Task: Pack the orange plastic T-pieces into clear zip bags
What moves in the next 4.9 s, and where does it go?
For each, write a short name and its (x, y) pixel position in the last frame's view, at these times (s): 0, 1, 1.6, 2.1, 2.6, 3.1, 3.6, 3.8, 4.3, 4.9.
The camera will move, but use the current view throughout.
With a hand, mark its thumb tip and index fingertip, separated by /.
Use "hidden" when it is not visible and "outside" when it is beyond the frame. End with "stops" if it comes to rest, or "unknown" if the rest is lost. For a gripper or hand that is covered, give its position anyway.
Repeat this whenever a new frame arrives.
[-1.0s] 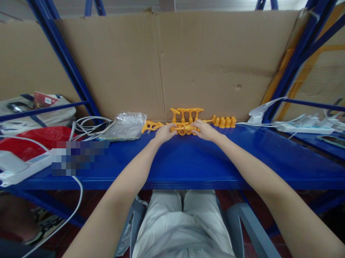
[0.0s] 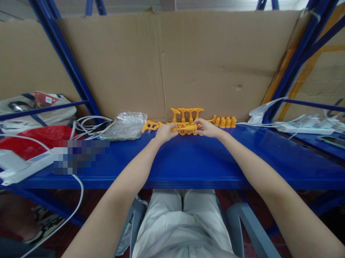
orange T-handle corkscrew: (176, 129) (176, 129) (176, 129) (176, 128) (177, 128) (187, 117) (201, 121) stops
orange plastic sleeve: (191, 128) (192, 128) (191, 128) (191, 128) (191, 128) (201, 119) (210, 126) stops
left hand: (176, 131)/(177, 128) (177, 131)/(177, 128) (176, 131)/(177, 127) (177, 131)/(177, 127) (176, 131)/(177, 128) (168, 125)/(168, 114) (156, 134)/(159, 128) (156, 134)/(158, 130) (157, 130)/(159, 130) (155, 132)/(156, 128)
right hand: (193, 132)/(190, 124) (193, 131)/(193, 128) (193, 123)/(195, 132) (193, 123)/(196, 133) (193, 122)/(195, 132) (202, 118)/(201, 120) (210, 124)/(211, 127) (210, 126)/(212, 129) (214, 123)/(214, 126) (223, 128)/(223, 120)

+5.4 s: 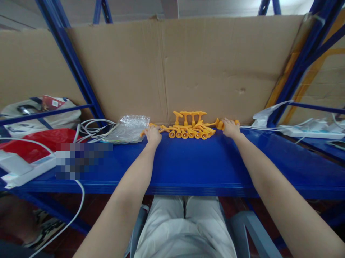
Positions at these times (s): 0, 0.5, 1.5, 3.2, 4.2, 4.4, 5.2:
orange T-handle corkscrew: (144, 133) (145, 129) (151, 131) (180, 134) (178, 133) stops
orange plastic sleeve: (220, 125) (218, 124) (219, 126) (223, 130) (215, 124) (209, 127) (203, 130)
left hand: (156, 132)/(160, 129) (159, 131)/(162, 130) (165, 128)/(170, 124) (186, 137)/(182, 137) (179, 134)/(178, 133) (181, 132)/(179, 131) (181, 135)/(180, 134)
right hand: (224, 128)/(221, 120) (219, 126)/(217, 120) (222, 123)/(220, 123) (218, 132)/(222, 132) (215, 126)/(214, 122) (207, 128)/(204, 124) (203, 132)/(199, 127)

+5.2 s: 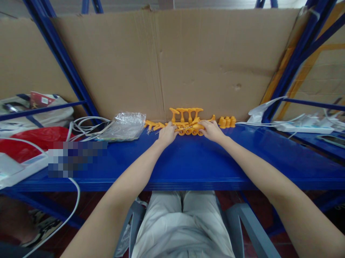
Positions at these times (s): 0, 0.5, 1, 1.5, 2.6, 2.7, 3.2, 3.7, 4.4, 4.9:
orange plastic sleeve: (199, 127) (199, 127) (192, 129) (191, 129) (191, 128) (191, 128) (193, 128) stops
right hand: (200, 129)/(196, 124) (200, 128)/(196, 123) (195, 131)/(189, 126) (194, 132)/(188, 127) (193, 133)/(195, 126) (192, 131)/(196, 128) (194, 131)/(195, 126) (194, 130)/(196, 129) (194, 121)/(199, 134) (196, 121)/(195, 129)

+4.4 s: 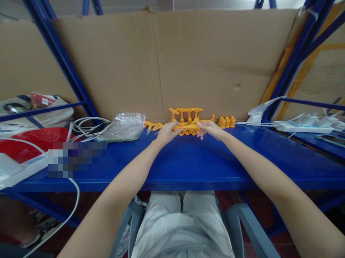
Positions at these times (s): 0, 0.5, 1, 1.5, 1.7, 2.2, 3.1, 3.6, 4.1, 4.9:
orange T-handle corkscrew: (177, 128) (178, 127) (178, 128) (178, 124) (194, 110) (205, 122) stops
orange plastic sleeve: (194, 127) (194, 126) (194, 127) (195, 124) (207, 116) (214, 126) stops
orange T-handle corkscrew: hidden hidden hidden hidden hidden (150, 125) (150, 126) (151, 122) (160, 128) (171, 137)
left hand: (181, 129)/(179, 127) (181, 129)/(179, 126) (181, 130)/(179, 127) (181, 126)/(179, 120) (172, 122)/(171, 113) (157, 135)/(157, 130) (156, 132)/(157, 132) (156, 120)/(157, 119) (165, 126)/(164, 129) (179, 140)/(178, 139)
right hand: (194, 121)/(198, 134) (195, 121)/(195, 129) (192, 130)/(195, 128) (194, 125)/(196, 125) (205, 115)/(206, 118) (211, 123)/(213, 128) (211, 128)/(212, 125) (214, 129)/(212, 127) (217, 128)/(214, 125) (225, 128)/(222, 119)

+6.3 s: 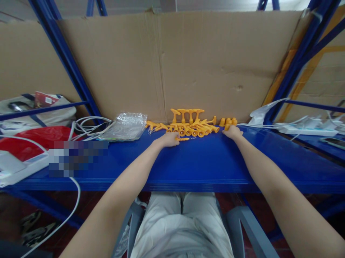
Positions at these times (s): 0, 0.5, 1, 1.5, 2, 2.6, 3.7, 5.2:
orange T-handle corkscrew: (181, 139) (176, 132) stops
orange plastic sleeve: (226, 128) (215, 124) (199, 128) (197, 129) stops
left hand: (176, 143)/(178, 139) (176, 137)/(177, 129) (177, 137)/(176, 130) (178, 137)/(179, 130) (178, 135)/(179, 130) stops
right hand: (222, 130)/(226, 127) (216, 126)/(215, 121) (200, 131)/(195, 127) (200, 131)/(194, 128) (196, 132)/(190, 124) (195, 124)/(198, 132) (197, 124)/(195, 135) (195, 132)/(196, 129)

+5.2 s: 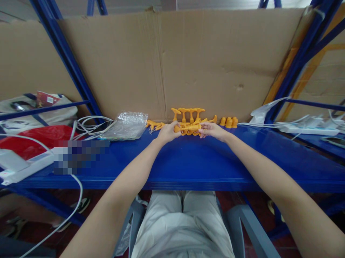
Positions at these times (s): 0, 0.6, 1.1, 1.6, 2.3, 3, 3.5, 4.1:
orange T-handle corkscrew: (178, 129) (178, 129) (178, 129) (180, 129) (183, 130) (184, 126) (207, 109) (210, 119)
orange plastic sleeve: (195, 127) (196, 126) (195, 125) (196, 127) (199, 127) (198, 124) (218, 115) (219, 124)
left hand: (178, 133)/(179, 127) (178, 133)/(180, 128) (178, 133)/(180, 130) (180, 133)/(181, 128) (184, 134)/(185, 129) (184, 130)/(184, 124) (164, 126)/(164, 118) (160, 132)/(161, 129)
right hand: (196, 131)/(197, 128) (196, 125)/(200, 132) (196, 129)/(198, 125) (196, 126)/(200, 128) (202, 121)/(204, 128) (197, 119)/(201, 126) (214, 113)/(220, 115) (219, 122)/(218, 124)

